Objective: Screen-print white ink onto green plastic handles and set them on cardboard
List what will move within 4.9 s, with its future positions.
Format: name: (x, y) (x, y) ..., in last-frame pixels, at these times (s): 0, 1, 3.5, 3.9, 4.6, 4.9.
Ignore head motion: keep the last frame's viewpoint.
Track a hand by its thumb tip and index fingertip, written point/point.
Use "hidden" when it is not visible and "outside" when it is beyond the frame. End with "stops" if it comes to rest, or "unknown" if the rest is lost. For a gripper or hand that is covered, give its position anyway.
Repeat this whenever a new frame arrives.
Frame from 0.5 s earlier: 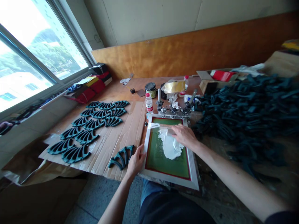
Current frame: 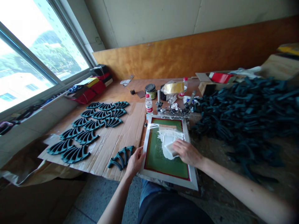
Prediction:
screen-printing frame with green mesh: (167, 151) (181, 102) (183, 104) (183, 104) (170, 150) (168, 149)
clear squeegee: (171, 150) hidden hidden hidden (172, 127) (171, 131)
bunch of green plastic handles: (121, 157) (121, 157) (105, 131) (108, 133) stops
green plastic handle: hidden hidden (184, 145) (174, 148) hidden hidden
left hand: (144, 152)/(144, 148) (137, 110)/(144, 111) (112, 138)/(110, 132) (137, 131)/(137, 130) (145, 145)/(143, 139) (147, 148)/(143, 140)
right hand: (179, 151)/(174, 153) (179, 147)/(182, 150) (185, 150)/(182, 144) (182, 157)/(175, 148) (187, 131)/(186, 122) (172, 134)/(170, 131)

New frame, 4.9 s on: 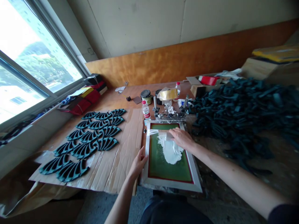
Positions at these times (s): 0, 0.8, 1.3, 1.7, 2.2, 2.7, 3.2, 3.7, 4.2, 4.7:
screen-printing frame with green mesh: (169, 154) (169, 154) (178, 116) (163, 108) (163, 108) (175, 109) (169, 153) (169, 153) (171, 155) (177, 108)
clear squeegee: (170, 136) (174, 151) (169, 107) hidden hidden hidden (170, 133) (174, 152) (169, 131) hidden
green plastic handle: hidden hidden (176, 152) (164, 153) (131, 158) stops
green plastic handle: hidden hidden hidden hidden (239, 156) (174, 152) hidden hidden hidden (176, 151)
left hand: (148, 155)/(144, 147) (148, 155)/(145, 149) (131, 116)/(141, 118) (167, 158)/(171, 162) (130, 167)/(133, 162) (130, 109)/(140, 115) (147, 157)/(144, 149) (147, 157)/(145, 151) (147, 155)/(144, 147) (130, 113)/(140, 113)
right hand: (172, 138)/(169, 135) (176, 154)/(172, 152) (187, 139)/(190, 139) (170, 155)/(170, 155) (249, 166)/(243, 162) (176, 154)/(170, 152) (176, 134)/(173, 124) (181, 154)/(178, 158) (171, 134)/(166, 124) (181, 151)/(184, 150)

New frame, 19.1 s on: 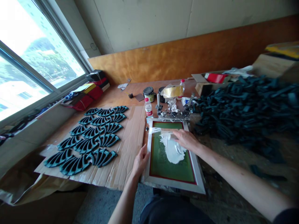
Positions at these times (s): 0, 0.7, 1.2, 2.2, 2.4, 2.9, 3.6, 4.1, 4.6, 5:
screen-printing frame with green mesh: (172, 154) (172, 154) (184, 107) (179, 106) (179, 106) (173, 155) (171, 153) (176, 153) (181, 106) (181, 106)
clear squeegee: (175, 136) (172, 145) hidden hidden hidden (174, 130) (173, 154) (175, 124) hidden hidden
green plastic handle: hidden hidden (178, 150) (135, 152) stops
green plastic handle: (267, 176) (267, 176) (267, 176) (230, 154) (182, 152) hidden hidden hidden (176, 147) (136, 150)
left hand: (149, 152)/(146, 145) (149, 151)/(147, 145) (133, 110)/(144, 113) (138, 147)/(136, 152) (137, 118)/(141, 119) (146, 151)/(146, 145) (149, 152)/(148, 148) (143, 141)/(147, 140) (150, 128)/(157, 132) (141, 151)/(144, 158)
right hand: (175, 139)/(173, 137) (177, 150)/(172, 146) (185, 145)/(189, 145) (227, 159)/(232, 162) (187, 154)/(178, 150) (194, 135)/(191, 130) (183, 153)/(178, 155) (181, 121)/(181, 111) (181, 150)/(183, 152) (208, 130)/(205, 128)

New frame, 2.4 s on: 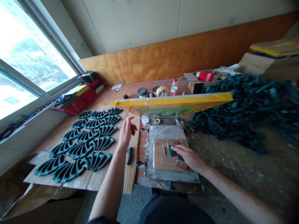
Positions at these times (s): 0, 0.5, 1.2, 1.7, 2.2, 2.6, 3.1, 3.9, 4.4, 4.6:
screen-printing frame with green mesh: (172, 105) (167, 153) (165, 152) (168, 151) (170, 106) (170, 106) (170, 106) (169, 143) (165, 152) (165, 152)
clear squeegee: hidden (167, 129) (167, 152) (167, 123) hidden hidden hidden (167, 117) (167, 145) (174, 157)
green plastic handle: (175, 151) hidden hidden hidden (169, 146) (131, 151) (123, 155) stops
green plastic handle: hidden hidden hidden hidden hidden (194, 126) (214, 126) hidden hidden hidden
left hand: (129, 119)/(134, 120) (140, 151)/(141, 146) (143, 153)/(142, 148) (136, 141)/(140, 141) (142, 129)/(150, 132) (135, 152)/(139, 159) (126, 156)/(125, 160) (130, 132)/(139, 136) (143, 153)/(141, 145) (143, 153)/(141, 146)
right hand: (180, 152)/(171, 148) (186, 133)/(183, 129) (176, 151)/(171, 154) (173, 120)/(172, 110) (175, 148)/(177, 150) (199, 127)/(196, 126) (211, 123)/(212, 125) unknown

